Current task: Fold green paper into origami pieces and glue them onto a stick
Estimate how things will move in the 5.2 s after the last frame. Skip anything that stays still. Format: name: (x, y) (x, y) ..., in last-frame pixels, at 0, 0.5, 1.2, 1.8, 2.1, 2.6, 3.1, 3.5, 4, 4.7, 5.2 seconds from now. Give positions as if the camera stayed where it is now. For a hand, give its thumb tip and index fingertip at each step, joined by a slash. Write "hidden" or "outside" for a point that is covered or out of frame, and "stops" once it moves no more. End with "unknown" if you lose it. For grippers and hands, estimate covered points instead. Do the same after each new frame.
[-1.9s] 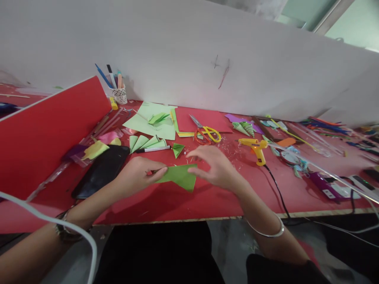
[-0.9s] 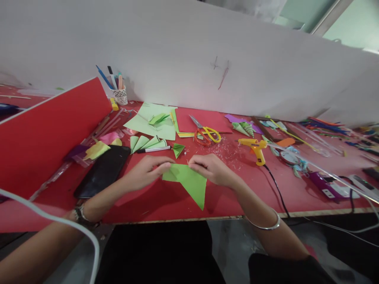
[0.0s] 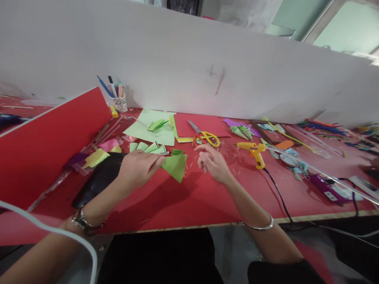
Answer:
green origami paper: (175, 166) (184, 168) (178, 164) (174, 172) (170, 176) (171, 174) (172, 164) (168, 158) (167, 154) (172, 154) (176, 154)
green rectangular paper strip: hidden hidden hidden (185, 173) (183, 178) (179, 178) (184, 164) (189, 156) (188, 150) (190, 139) (159, 130)
left hand: (163, 159)/(156, 167) (184, 172)/(183, 156) (176, 161)/(172, 169) (174, 156)/(175, 160) (172, 154)/(170, 164) (170, 152)/(165, 163) (166, 152)/(159, 161) (161, 150)/(155, 159) (158, 147)/(153, 156) unknown
right hand: (200, 154)/(195, 155) (185, 155)/(183, 150) (182, 160)/(185, 161) (182, 156)/(180, 163) (180, 157)/(183, 168) (179, 159)/(185, 169) (182, 157)/(186, 167) (190, 150)/(193, 160) (190, 151)/(197, 160) (189, 147)/(189, 146) (165, 129)/(165, 125)

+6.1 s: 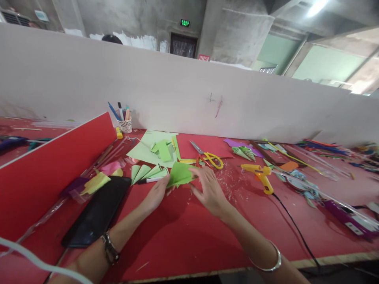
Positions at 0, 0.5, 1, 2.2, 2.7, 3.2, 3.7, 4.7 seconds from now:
green origami paper: (180, 174) (192, 226) (196, 227) (191, 214) (189, 214) stops
left hand: (172, 174)/(177, 181) (171, 212)/(189, 202) (178, 231)/(190, 225) (176, 220)/(169, 228) (175, 216)/(167, 226) (174, 218)/(167, 223) (167, 222)/(193, 220) (172, 232)/(190, 206)
right hand: (193, 183)/(186, 171) (200, 217)/(199, 223) (211, 236)/(198, 227) (199, 214)/(205, 223) (199, 210)/(205, 220) (198, 208)/(204, 217) (199, 209)/(203, 215) (196, 216)/(194, 204)

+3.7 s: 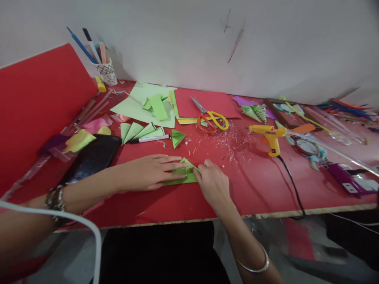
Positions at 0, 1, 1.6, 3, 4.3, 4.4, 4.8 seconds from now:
green origami paper: (186, 173) (183, 173) (185, 172) (187, 174) (182, 179) (183, 184) (173, 177)
left hand: (161, 180)/(188, 179) (166, 188)/(186, 166) (166, 189)/(186, 165) (184, 166)/(179, 168) (176, 170)/(163, 189) (178, 174)/(161, 198) (164, 172)/(149, 196)
right hand: (195, 169)/(199, 174) (192, 175)/(190, 165) (187, 199)/(180, 182) (195, 170)/(200, 178) (185, 166)/(185, 171) (188, 169)/(187, 174) (218, 153)/(215, 158)

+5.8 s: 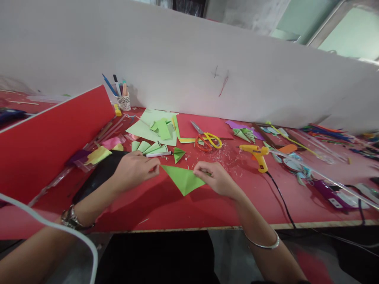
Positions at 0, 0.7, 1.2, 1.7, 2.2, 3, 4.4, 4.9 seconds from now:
green origami paper: (184, 179) (175, 165) (176, 167) (173, 159) (179, 164) (186, 159) (183, 156) (184, 156)
left hand: (154, 164)/(152, 169) (178, 158)/(177, 165) (176, 155)/(167, 165) (169, 147)/(167, 153) (177, 155)/(180, 156) unknown
right hand: (196, 171)/(200, 178) (185, 162)/(185, 165) (185, 160)/(186, 164) (194, 158)/(193, 149) (181, 177)/(178, 157) (195, 153)/(187, 159) (196, 157)/(193, 159) (191, 158)/(194, 162)

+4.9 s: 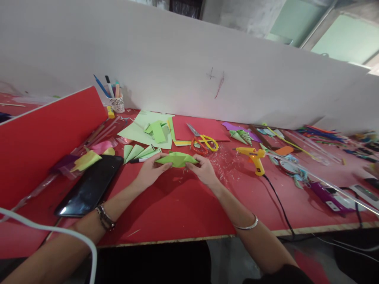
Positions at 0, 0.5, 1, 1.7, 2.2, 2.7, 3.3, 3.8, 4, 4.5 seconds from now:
left hand: (174, 164)/(171, 158) (178, 168)/(176, 158) (175, 164)/(173, 157) (178, 167)/(172, 167) (173, 162)/(167, 154) (177, 166)/(172, 173) (175, 173)/(179, 169) (178, 172)/(179, 165) (176, 170)/(178, 165) (176, 171)/(177, 170)
right hand: (185, 163)/(189, 166) (183, 165)/(185, 168) (182, 167)/(185, 169) (183, 165)/(185, 168) (184, 163)/(181, 162) (181, 166)/(181, 169) (178, 171)/(177, 173) (178, 171)/(178, 173) (177, 170)/(176, 170) (178, 170)/(177, 166)

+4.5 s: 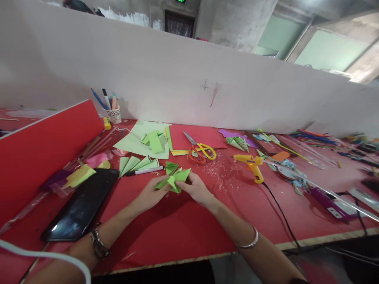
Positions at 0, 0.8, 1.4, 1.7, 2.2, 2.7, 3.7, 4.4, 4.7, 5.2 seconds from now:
green origami paper: (175, 180) (174, 176) (170, 180) (172, 181) (171, 182) (171, 181) (174, 183) (179, 194) (181, 197) (174, 182)
left hand: (173, 184)/(175, 182) (175, 178)/(178, 182) (178, 181)/(176, 189) (179, 182)/(174, 194) (178, 182)/(176, 198) (175, 179)/(173, 200) (180, 187)/(172, 204) (184, 198)/(178, 211) (185, 203)/(173, 214) (176, 180)/(175, 196)
right hand: (175, 183)/(175, 178) (177, 181)/(181, 179) (176, 183)/(179, 183) (177, 180)/(180, 183) (177, 179)/(179, 185) (176, 181)/(180, 194) (177, 183)/(180, 198) (177, 183)/(185, 196) (182, 176)/(187, 190) (178, 182)/(183, 198)

